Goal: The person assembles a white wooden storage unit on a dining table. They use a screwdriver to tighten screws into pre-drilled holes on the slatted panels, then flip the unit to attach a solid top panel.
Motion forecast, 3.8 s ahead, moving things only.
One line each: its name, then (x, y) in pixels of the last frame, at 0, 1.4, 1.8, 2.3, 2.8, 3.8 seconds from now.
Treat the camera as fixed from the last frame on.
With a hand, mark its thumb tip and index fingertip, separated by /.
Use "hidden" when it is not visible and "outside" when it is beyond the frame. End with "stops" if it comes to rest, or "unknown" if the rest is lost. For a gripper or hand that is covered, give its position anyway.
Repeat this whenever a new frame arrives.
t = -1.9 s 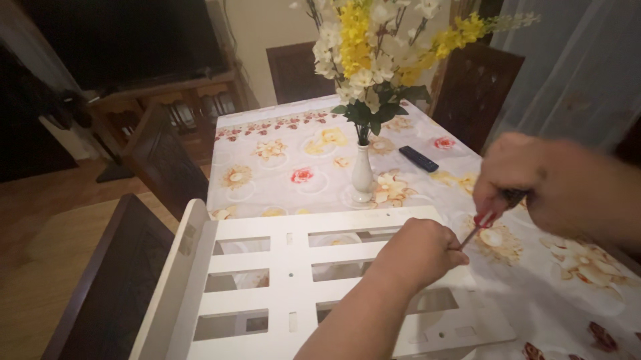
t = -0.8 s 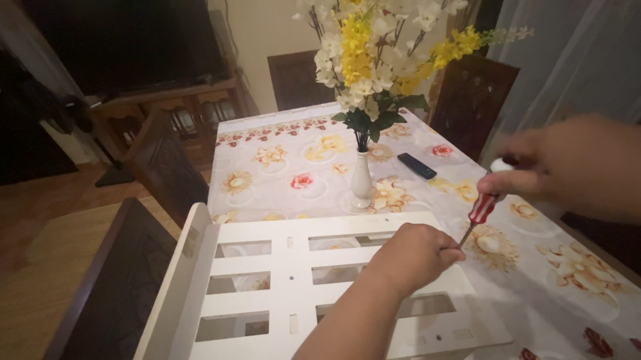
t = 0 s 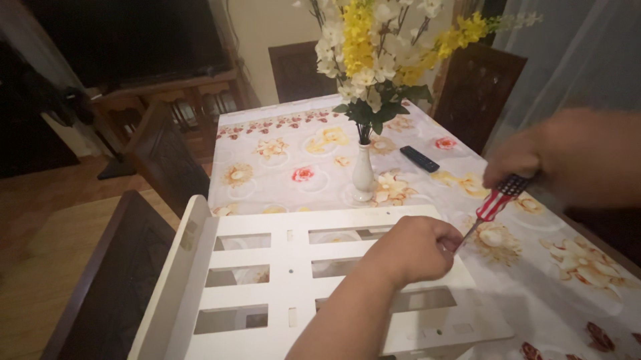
left hand: (451, 250)/(459, 241) (455, 259)/(457, 250) (456, 259)/(458, 251) (452, 260)/(454, 250) (455, 223)/(446, 212) (453, 258)/(455, 249)
right hand: (535, 192)/(497, 182) (509, 172)/(510, 145) (511, 167)/(544, 161) (506, 191)/(495, 172) (501, 177)/(516, 167) (514, 188)/(491, 167)

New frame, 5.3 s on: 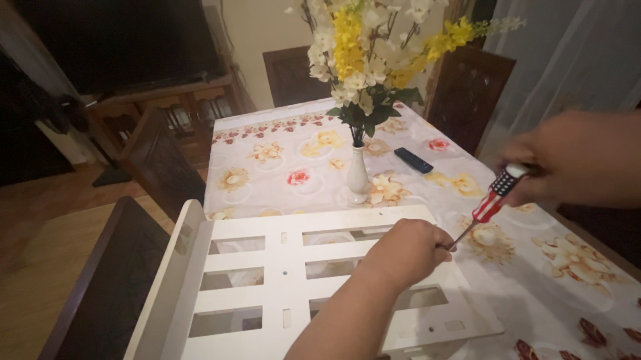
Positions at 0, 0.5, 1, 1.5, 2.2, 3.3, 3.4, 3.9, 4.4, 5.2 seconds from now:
flag-patterned screwdriver: (484, 212) (489, 207) (496, 216) (508, 224) (510, 312) hidden hidden hidden hidden hidden
white wooden storage unit: (309, 284) (312, 277) (310, 281) (309, 280) (304, 289) (318, 294) (322, 294) (311, 290) (368, 257) (436, 228)
left hand: (450, 260)/(452, 250) (448, 255)/(450, 246) (449, 258)/(452, 249) (448, 258)/(452, 249) (420, 275)/(417, 269) (188, 337)/(168, 292) (193, 344)/(174, 303) (209, 354)/(201, 315) (233, 304)/(230, 324) (275, 216)/(287, 210)
right hand: (505, 207)/(512, 188) (514, 199)/(480, 165) (501, 175)/(576, 195) (495, 196)/(566, 202) (513, 316)/(521, 331) (221, 215)/(253, 170) (179, 235)/(223, 195) (187, 272)/(192, 215) (375, 162)/(384, 120) (546, 138)/(536, 164)

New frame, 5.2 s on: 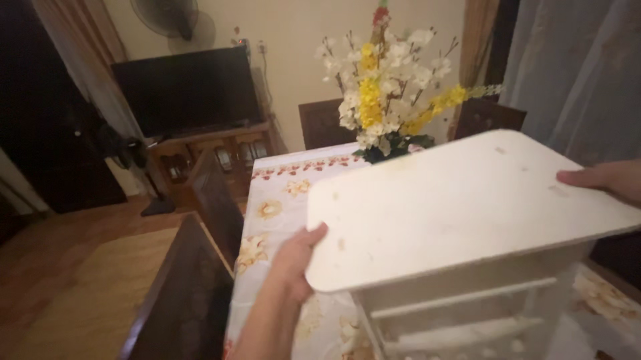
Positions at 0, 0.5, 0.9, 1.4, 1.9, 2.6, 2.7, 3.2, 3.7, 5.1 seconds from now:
white wooden storage unit: (461, 250) (390, 269) (377, 276) (370, 288) (370, 284) (362, 288) stops
left hand: (323, 228)/(331, 225) (259, 234)/(275, 231) (255, 242)/(266, 239) (236, 222)/(224, 209) (258, 210)/(256, 200) (268, 221)/(258, 210) (273, 222)/(259, 210) (279, 221)/(260, 207) (281, 222)/(267, 210) (283, 226)/(270, 213)
right hand: (561, 180)/(554, 203) (482, 211)/(474, 226) (466, 222)/(460, 231) (461, 200)/(475, 183) (433, 199)/(437, 190) (445, 198)/(438, 201) (441, 198)/(437, 201) (442, 197)/(438, 200) (443, 201)/(440, 204) (446, 201)/(441, 205)

